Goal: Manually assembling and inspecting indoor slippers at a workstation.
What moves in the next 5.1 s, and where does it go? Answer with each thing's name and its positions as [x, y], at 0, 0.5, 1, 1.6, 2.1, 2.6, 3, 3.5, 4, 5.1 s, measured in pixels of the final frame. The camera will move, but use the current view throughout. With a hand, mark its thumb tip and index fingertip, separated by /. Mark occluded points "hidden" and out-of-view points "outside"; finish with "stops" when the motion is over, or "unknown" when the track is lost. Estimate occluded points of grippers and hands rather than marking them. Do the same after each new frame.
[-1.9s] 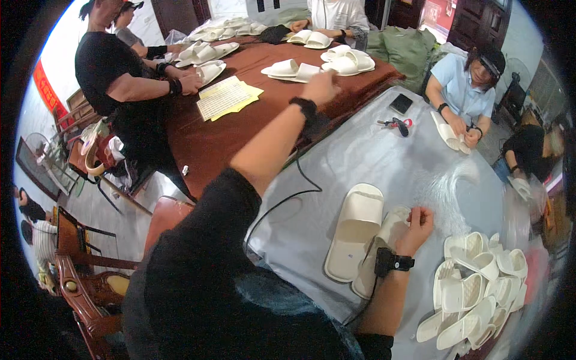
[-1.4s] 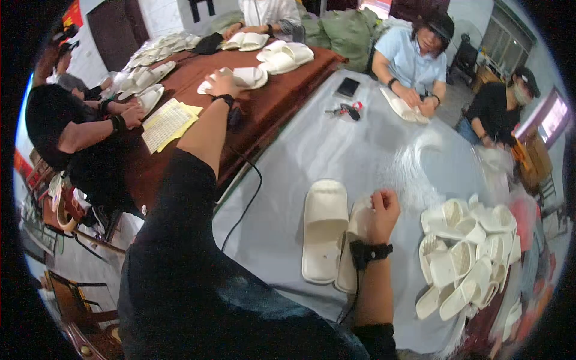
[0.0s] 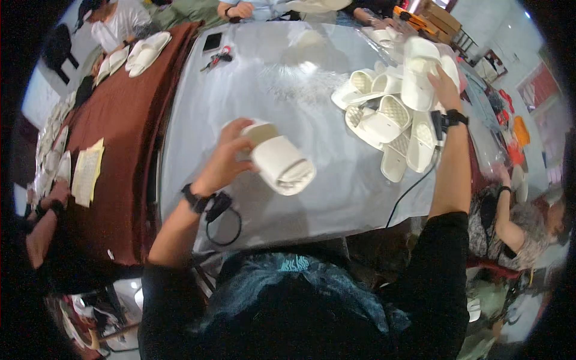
white slide slipper: [419, 74] [416, 88] stops
white slide slipper: [265, 148] [274, 151] [255, 141] [240, 145] [258, 146] [254, 138] [257, 136] [278, 138] [282, 155] [282, 155]
white slide slipper: [281, 166] [292, 174] [295, 178] [283, 167] [271, 181] [245, 175] [248, 173] [255, 174] [248, 168] [248, 168]
left hand: [252, 169]/[251, 150] [264, 154]/[264, 121] [242, 134]/[232, 115] [236, 154]/[232, 131] [252, 176]/[258, 148] [209, 207]/[206, 186] [242, 174]/[228, 145] [256, 151]/[260, 129] [264, 145]/[268, 120] [275, 151]/[279, 129]
right hand: [423, 74]/[430, 66] [309, 185]/[299, 144] [296, 192]/[295, 158] [292, 179]/[293, 149] [300, 167]/[294, 154] [271, 174]/[259, 156] [287, 150]/[278, 131] [288, 191]/[282, 177] [404, 166]/[405, 163] [444, 173]/[447, 173]

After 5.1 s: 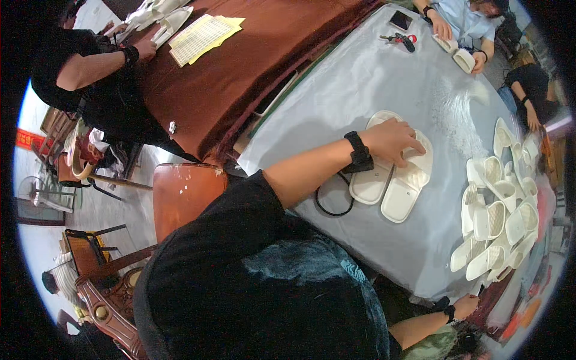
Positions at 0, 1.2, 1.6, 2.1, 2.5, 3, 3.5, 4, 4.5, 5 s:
thin clear plastic tie: hidden hidden hidden hidden [477, 285] [441, 274] [393, 230] [400, 231] [391, 239] [401, 233]
left hand: [404, 166]/[422, 153] [403, 165]/[422, 154] [396, 159]/[418, 149] [397, 157]/[418, 147] [394, 155]/[417, 145] [393, 157]/[418, 146] [384, 129]/[397, 114] [338, 130]/[346, 117] [347, 147]/[359, 135] [346, 147]/[355, 135]
right hand: [472, 295]/[472, 297] [450, 307]/[452, 308] [434, 318]/[436, 318] [436, 316]/[437, 317] [469, 284]/[469, 285] [442, 277]/[442, 276] [394, 234]/[401, 237] [399, 231]/[399, 234] [392, 238]/[390, 245] [404, 231]/[400, 238]

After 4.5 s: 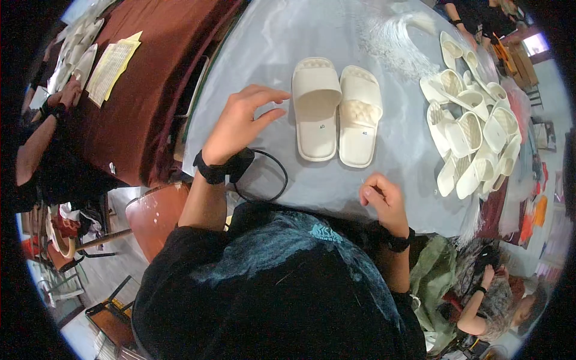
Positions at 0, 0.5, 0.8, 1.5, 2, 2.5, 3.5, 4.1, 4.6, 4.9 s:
thin clear plastic tie: [364, 188] [374, 178] [382, 177] [356, 168] [357, 124] [344, 115] [344, 80] [360, 58] [346, 56] [349, 60]
left hand: [280, 112]/[287, 95] [279, 113]/[283, 96] [278, 113]/[281, 96] [323, 156]/[336, 136] [292, 100]/[299, 80] [287, 65]/[289, 62] [342, 67]/[339, 66] [355, 56]/[353, 56] [337, 50]/[337, 51] [343, 62]/[343, 63]
right hand: [366, 187]/[367, 195] [376, 175]/[375, 183] [385, 174]/[385, 181] [358, 171]/[361, 177] [360, 125]/[364, 127] [349, 121]/[353, 118] [348, 119]/[351, 117] [364, 68]/[367, 59] [355, 55]/[357, 58] [355, 57]/[356, 61]

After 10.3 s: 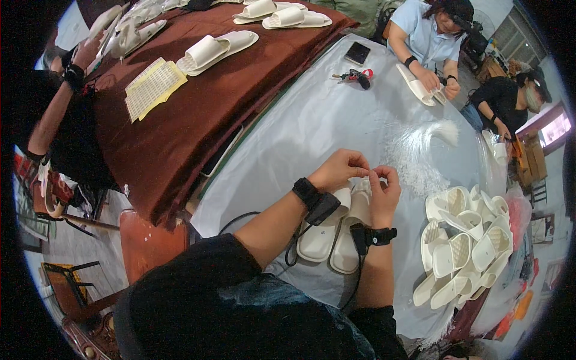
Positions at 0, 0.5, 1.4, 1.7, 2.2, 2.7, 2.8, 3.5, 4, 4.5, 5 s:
white slide slipper: [351, 230] [351, 230] [351, 230] [351, 230] [351, 230] [355, 189] [361, 190] [401, 212] [421, 289] [505, 288] [484, 272]
white slide slipper: [323, 224] [323, 224] [323, 224] [323, 224] [323, 224] [322, 153] [326, 154] [362, 206] [405, 280] [540, 242] [512, 246]
white slide slipper: [208, 53] [208, 53] [208, 53] [216, 48] [227, 53] [262, 59] [271, 69] [306, 164] [324, 208] [336, 205] [336, 205]
white slide slipper: [231, 44] [231, 44] [231, 44] [236, 42] [244, 48] [284, 56] [295, 68] [335, 179] [334, 241] [336, 246] [336, 246]
left hand: [369, 174]/[367, 172] [366, 176]/[366, 174] [289, 62]/[285, 55] [227, 48]/[226, 34] [210, 53]/[212, 44] [222, 71]/[227, 57] [231, 80]/[237, 64] [260, 161]/[267, 147] [301, 198]/[310, 201] [292, 210]/[316, 207] [273, 203]/[290, 185]
right hand: [372, 172]/[375, 172] [369, 173]/[372, 173] [408, 194]/[412, 193] [358, 245]/[359, 233] [311, 199]/[318, 174] [306, 169]/[319, 158] [317, 168]/[328, 159] [370, 199]/[372, 200] [430, 289]/[432, 282] [529, 279]/[532, 269] [506, 259]/[509, 254]

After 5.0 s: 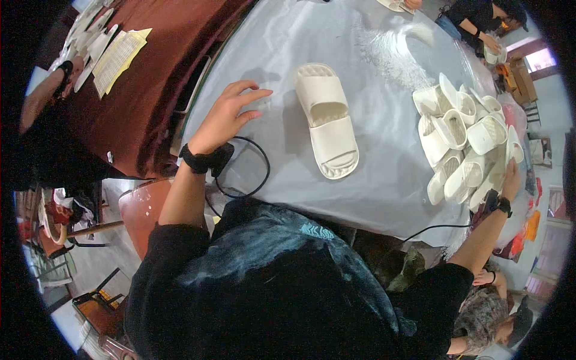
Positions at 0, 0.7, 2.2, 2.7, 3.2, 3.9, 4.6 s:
white slide slipper: [514, 148] [500, 196] stops
white slide slipper: [321, 101] [327, 105] [289, 111] [316, 105] [320, 111] stops
white slide slipper: [333, 142] [333, 143] [329, 128] [352, 115] [358, 118] stops
thin clear plastic tie: hidden hidden hidden hidden hidden [468, 226] [466, 257]
left hand: [256, 116]/[269, 92] [324, 106]/[335, 79] [298, 125]/[277, 107] [311, 122]/[309, 96] [327, 108]/[338, 85] [332, 118]/[338, 99] [310, 107]/[322, 90]
right hand: [510, 161]/[512, 157] [338, 157]/[337, 121] [338, 156]/[343, 123] [357, 144]/[374, 122] [463, 220]/[467, 221] [463, 228]/[465, 230] [466, 258]/[465, 259]

